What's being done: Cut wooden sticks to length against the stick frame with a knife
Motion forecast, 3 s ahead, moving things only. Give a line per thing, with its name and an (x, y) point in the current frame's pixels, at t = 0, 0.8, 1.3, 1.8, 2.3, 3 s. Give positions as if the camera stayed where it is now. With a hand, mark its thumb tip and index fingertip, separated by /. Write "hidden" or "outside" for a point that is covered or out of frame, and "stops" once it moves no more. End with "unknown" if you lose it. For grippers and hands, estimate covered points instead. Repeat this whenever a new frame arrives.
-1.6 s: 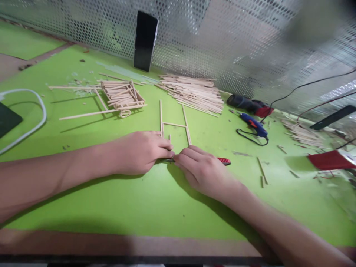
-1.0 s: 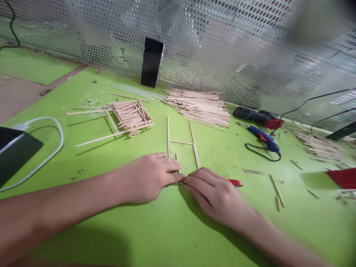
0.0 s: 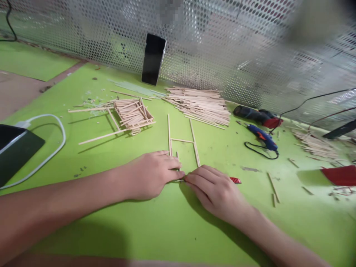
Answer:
right hand: (190, 180)/(184, 181) (190, 180)/(183, 182) (190, 180)/(181, 182) (186, 181)/(181, 181) (186, 180)/(181, 182) (196, 182)/(192, 184)

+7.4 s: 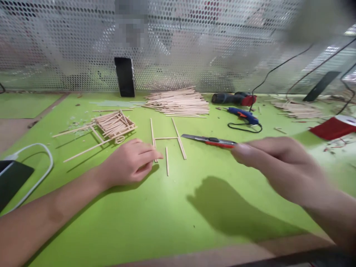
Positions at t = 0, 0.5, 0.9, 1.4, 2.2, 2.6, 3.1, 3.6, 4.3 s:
short wooden stick: (167, 161) (169, 174) (175, 170) (175, 171) (174, 169) (182, 170) (182, 166) stops
left hand: (152, 160)/(161, 160) (155, 161)/(162, 160) (160, 171)/(162, 172) (163, 178)/(172, 173) (163, 178)/(170, 175) (165, 172)/(164, 174) (161, 168)/(156, 170) (158, 170)/(153, 172) (108, 124)/(103, 118)
right hand: (224, 143)/(255, 166) (171, 171)/(167, 171) (174, 169)/(177, 171) (178, 172)/(183, 176) (179, 170)/(183, 174) (179, 168)/(180, 170) (178, 168)/(178, 170) stops

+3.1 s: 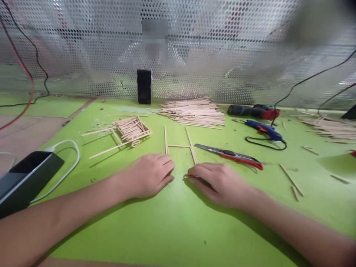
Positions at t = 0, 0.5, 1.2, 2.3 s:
short wooden stick: (194, 177) (194, 177) (194, 177) (200, 175)
left hand: (172, 176)/(167, 176) (169, 177)/(164, 178) (128, 128)/(123, 122) (131, 126)/(130, 122)
right hand: (190, 178)/(190, 180) (190, 178)/(189, 180) (192, 179)/(188, 180) (198, 181)/(190, 169)

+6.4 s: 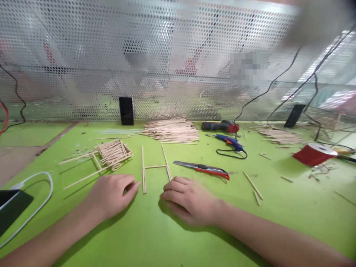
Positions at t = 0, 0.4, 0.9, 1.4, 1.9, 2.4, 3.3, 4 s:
right hand: (168, 204)/(160, 201) (171, 199)/(162, 198) (173, 203)/(166, 202) (170, 199)/(164, 203) (170, 200)/(163, 201) (169, 199)/(162, 199) (173, 187)/(166, 188) (174, 207)/(164, 206)

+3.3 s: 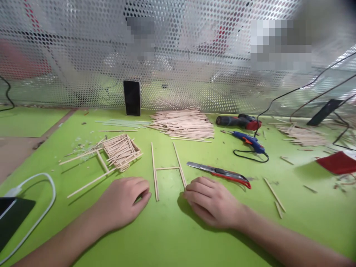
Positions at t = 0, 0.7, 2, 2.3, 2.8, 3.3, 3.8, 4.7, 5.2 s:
long wooden stick: hidden hidden hidden hidden (165, 132) (182, 137) (184, 222) (175, 236) (168, 235)
left hand: (148, 192)/(142, 203) (147, 191)/(142, 201) (147, 192)/(141, 203) (147, 192)/(141, 203) (146, 192)/(142, 202) (147, 192)/(142, 202) (154, 187)/(153, 178) (158, 195)/(163, 177) (160, 198)/(163, 181)
right hand: (190, 199)/(181, 198) (193, 223)/(182, 221) (181, 139)/(181, 141) (172, 139)/(174, 134) (173, 140)/(174, 133) (182, 134)/(182, 134) (173, 196)/(176, 199) (175, 223)/(162, 210) (175, 226)/(160, 205)

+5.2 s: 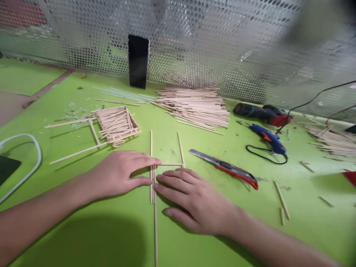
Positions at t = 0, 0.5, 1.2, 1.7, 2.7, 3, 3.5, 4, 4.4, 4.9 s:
red utility knife: (225, 166) (225, 166) (225, 166) (222, 163) (190, 196) (191, 194) (191, 195) (192, 194) (191, 196) (192, 200)
long wooden stick: (156, 219) (155, 216) (153, 215) (154, 214) (151, 215) stops
left hand: (153, 181)/(160, 164) (152, 183)/(157, 179) (156, 189)/(158, 179) (156, 189)/(156, 179) (157, 188)/(154, 179) stops
right hand: (164, 212)/(152, 188) (163, 210)/(151, 187) (162, 209)/(154, 185) (205, 158)/(208, 155) (172, 197)/(173, 199) (173, 202)/(170, 201) (175, 201)/(171, 201) (175, 200)/(171, 200) (175, 203)/(170, 202) (170, 203)/(168, 201)

